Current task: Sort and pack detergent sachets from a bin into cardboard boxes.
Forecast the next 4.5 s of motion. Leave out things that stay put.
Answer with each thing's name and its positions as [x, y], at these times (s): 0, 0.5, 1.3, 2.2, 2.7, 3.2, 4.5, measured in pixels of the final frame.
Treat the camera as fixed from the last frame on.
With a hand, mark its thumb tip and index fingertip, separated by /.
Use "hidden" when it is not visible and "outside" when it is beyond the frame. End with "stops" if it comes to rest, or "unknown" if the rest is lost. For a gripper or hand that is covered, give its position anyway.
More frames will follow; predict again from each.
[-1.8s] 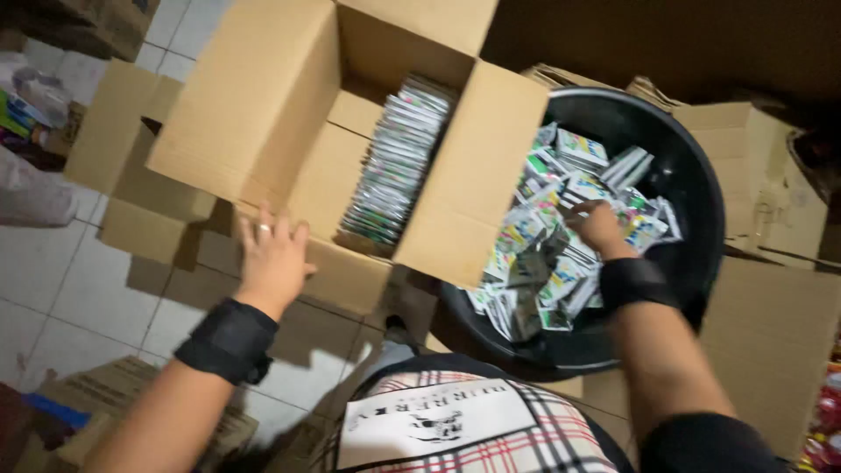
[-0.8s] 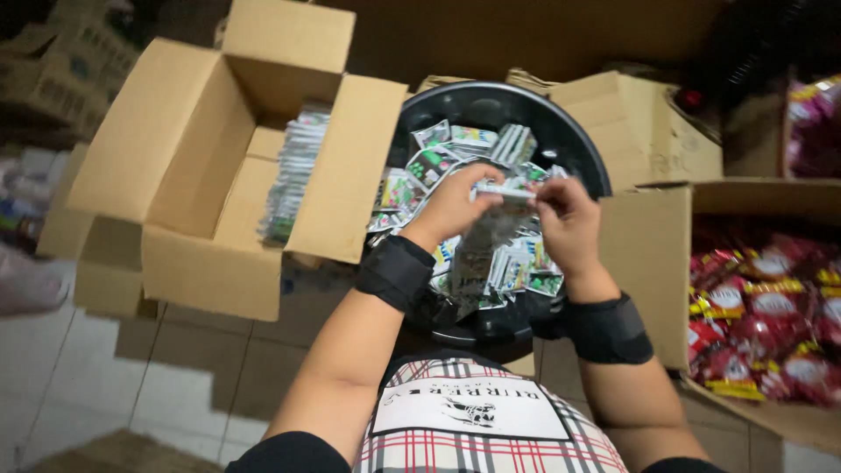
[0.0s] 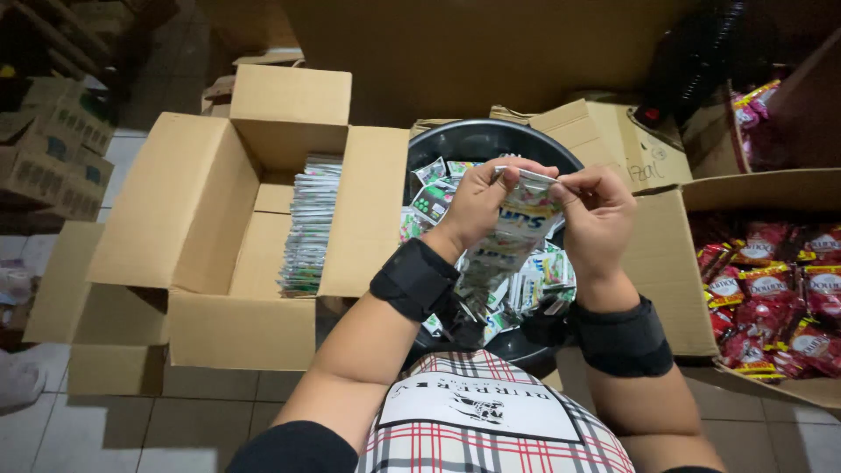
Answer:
Surf detergent sachet strip: [513, 230] [469, 181] [528, 217] [544, 216] [531, 213] [529, 214] [11, 278]
left hand: [516, 168]/[545, 173] [409, 121]/[436, 110] [524, 187]/[543, 180] [524, 172]/[543, 170] [518, 177]/[535, 171] [525, 181]/[527, 175] [83, 297]/[66, 275]
right hand: [554, 187]/[564, 188] [521, 259]/[533, 209] [558, 190]/[576, 188] [565, 202]/[573, 194] [551, 178]/[568, 156] [557, 171]/[559, 176] [199, 204]/[172, 199]

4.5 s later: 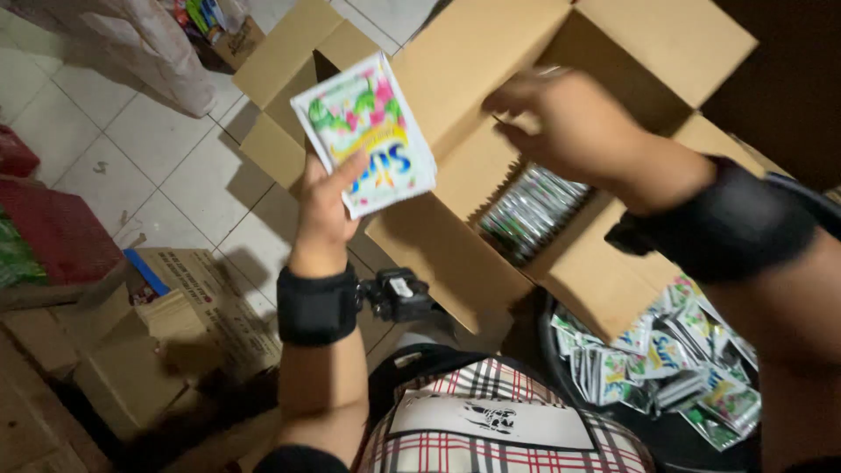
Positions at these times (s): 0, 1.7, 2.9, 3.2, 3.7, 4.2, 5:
Surf detergent sachet strip: [364, 135] [481, 229] [493, 244] [463, 215] [463, 215] [463, 215] hidden
Surf detergent sachet strip: hidden hidden hidden hidden [669, 268] [616, 279] [784, 271]
left hand: [357, 150]/[341, 103] [461, 263]/[466, 248] [421, 215]/[432, 185] [417, 216]/[426, 186] [386, 197]/[395, 180] [395, 191]/[404, 160] [773, 269]/[750, 244]
right hand: [505, 130]/[488, 107] [454, 190]/[444, 180] [463, 230]/[467, 232] [464, 174]/[457, 152] [753, 252]/[762, 230] [600, 300]/[627, 289] [757, 295]/[801, 275]

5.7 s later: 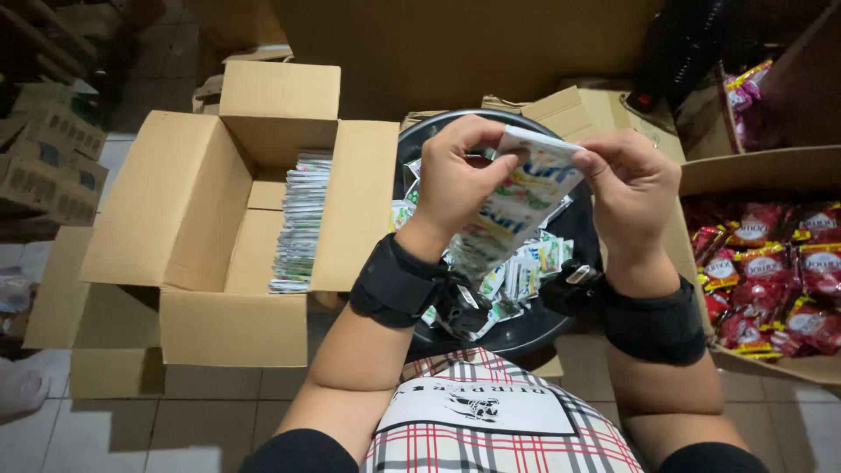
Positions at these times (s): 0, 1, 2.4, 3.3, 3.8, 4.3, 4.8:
Surf detergent sachet strip: [519, 197] [467, 172] [468, 188] [550, 194] [530, 168] [393, 69] [295, 152]
left hand: [514, 156]/[508, 132] [424, 113]/[439, 105] [423, 124]/[429, 110] [547, 176]/[534, 163] [531, 154]/[500, 149] [386, 102]/[375, 72] [289, 149]/[289, 153]
right hand: [575, 157]/[581, 151] [521, 238]/[530, 219] [537, 262]/[536, 239] [577, 175]/[576, 168] [547, 172]/[539, 152] [476, 163]/[477, 116] [490, 236]/[495, 223]

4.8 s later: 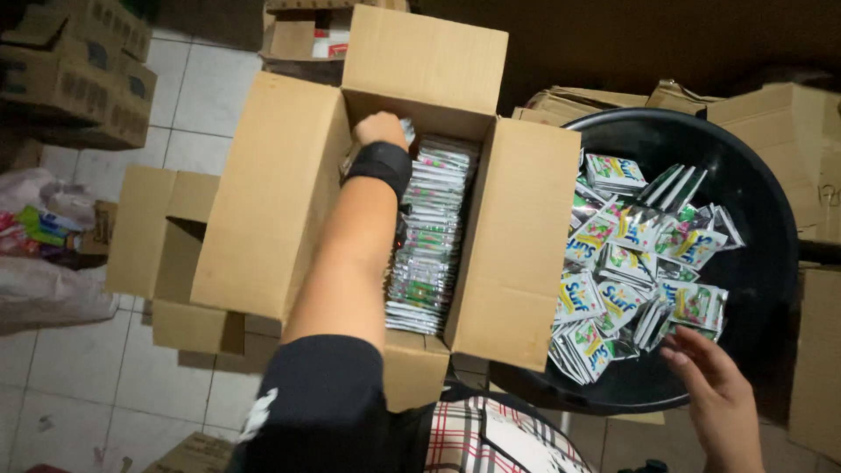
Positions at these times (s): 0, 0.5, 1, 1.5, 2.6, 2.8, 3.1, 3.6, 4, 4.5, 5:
Surf detergent sachet strip: [398, 133] [400, 150] [380, 151] [405, 215] stops
Surf detergent sachet strip: [576, 296] [576, 296] [576, 296] [576, 281] [683, 343] [697, 341] [700, 341] [731, 395] [709, 376] [711, 422] [744, 446]
left hand: [391, 129]/[390, 131] [386, 143]/[375, 119] [377, 144]/[361, 115] [501, 104]/[485, 96] [679, 281]/[660, 277] [689, 281]/[683, 279] [691, 285]/[680, 271] [666, 323]/[698, 298] [714, 331]/[725, 306] [734, 353]/[730, 330] [768, 379]/[777, 367]
right hand: [677, 357]/[680, 331] [665, 342]/[668, 320] [585, 285]/[587, 265] [567, 252]/[563, 238] [699, 378]/[729, 326] [701, 359]/[745, 321] [709, 367]/[741, 322] outside outside [792, 383]/[812, 366] [821, 395]/outside

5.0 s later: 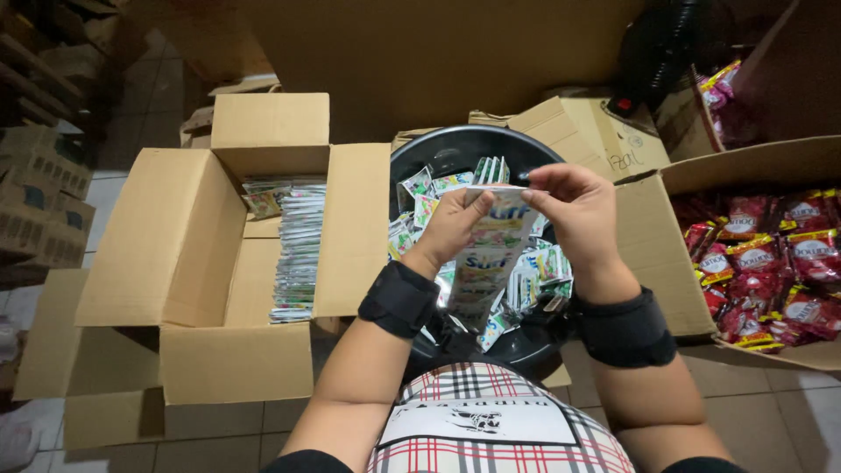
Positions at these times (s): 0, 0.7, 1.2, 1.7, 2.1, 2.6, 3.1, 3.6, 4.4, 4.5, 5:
Surf detergent sachet strip: [490, 250] [441, 198] [500, 239] [478, 198] [432, 196] [497, 220] [483, 213] [475, 200] [237, 119] [247, 160] [242, 198]
left hand: [490, 198]/[508, 199] [370, 142]/[387, 120] [483, 182]/[516, 176] [454, 161]/[479, 148] [375, 152]/[379, 136] [482, 189]/[508, 183] [473, 185]/[485, 185] [457, 171]/[450, 164] [247, 139]/[227, 109] [243, 155]/[241, 149] [279, 200]/[280, 192]
right hand: [525, 197]/[531, 177] [513, 257]/[509, 231] [529, 205]/[540, 202] [495, 215]/[524, 167] [500, 258]/[499, 225] [517, 191]/[528, 191] [496, 196]/[502, 200] [489, 205]/[496, 180] [526, 202]/[530, 181] [526, 226]/[529, 209] [508, 256]/[510, 250]

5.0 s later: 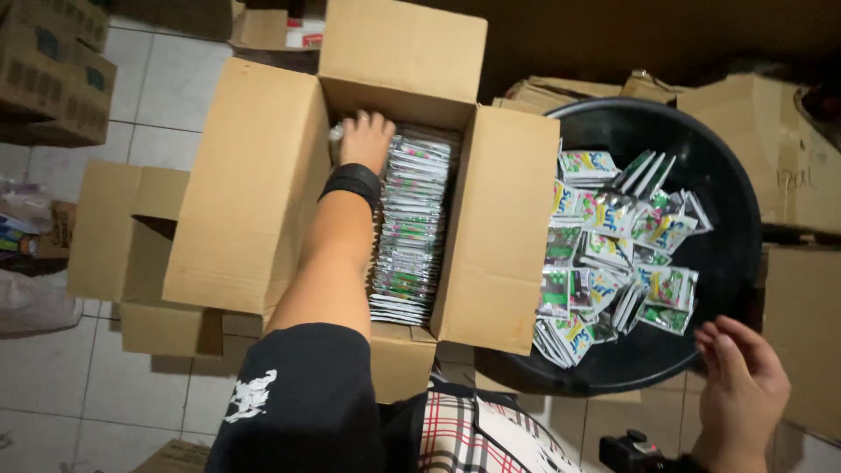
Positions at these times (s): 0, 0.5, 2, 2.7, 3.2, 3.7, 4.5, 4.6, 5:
Surf detergent sachet strip: [350, 135] [359, 147] [374, 168] stops
Surf detergent sachet strip: hidden hidden [717, 235] [755, 289] [709, 335] [691, 283] [732, 338] [732, 351] [752, 312]
left hand: [385, 138]/[386, 126] [354, 139]/[350, 121] [685, 297]/[701, 231] [776, 260]/[801, 226] [773, 311]/[786, 274] [725, 227]/[728, 226] [733, 278]/[751, 254] [762, 310]/[794, 288] [769, 298]/[784, 271]
right hand: [725, 336]/[723, 324] [649, 294]/[646, 283] [766, 212]/[759, 209] [840, 275]/outside [782, 296]/[794, 290] [704, 295]/[752, 256] [782, 322]/[803, 328] [809, 320]/[823, 323] [800, 294]/[825, 293]

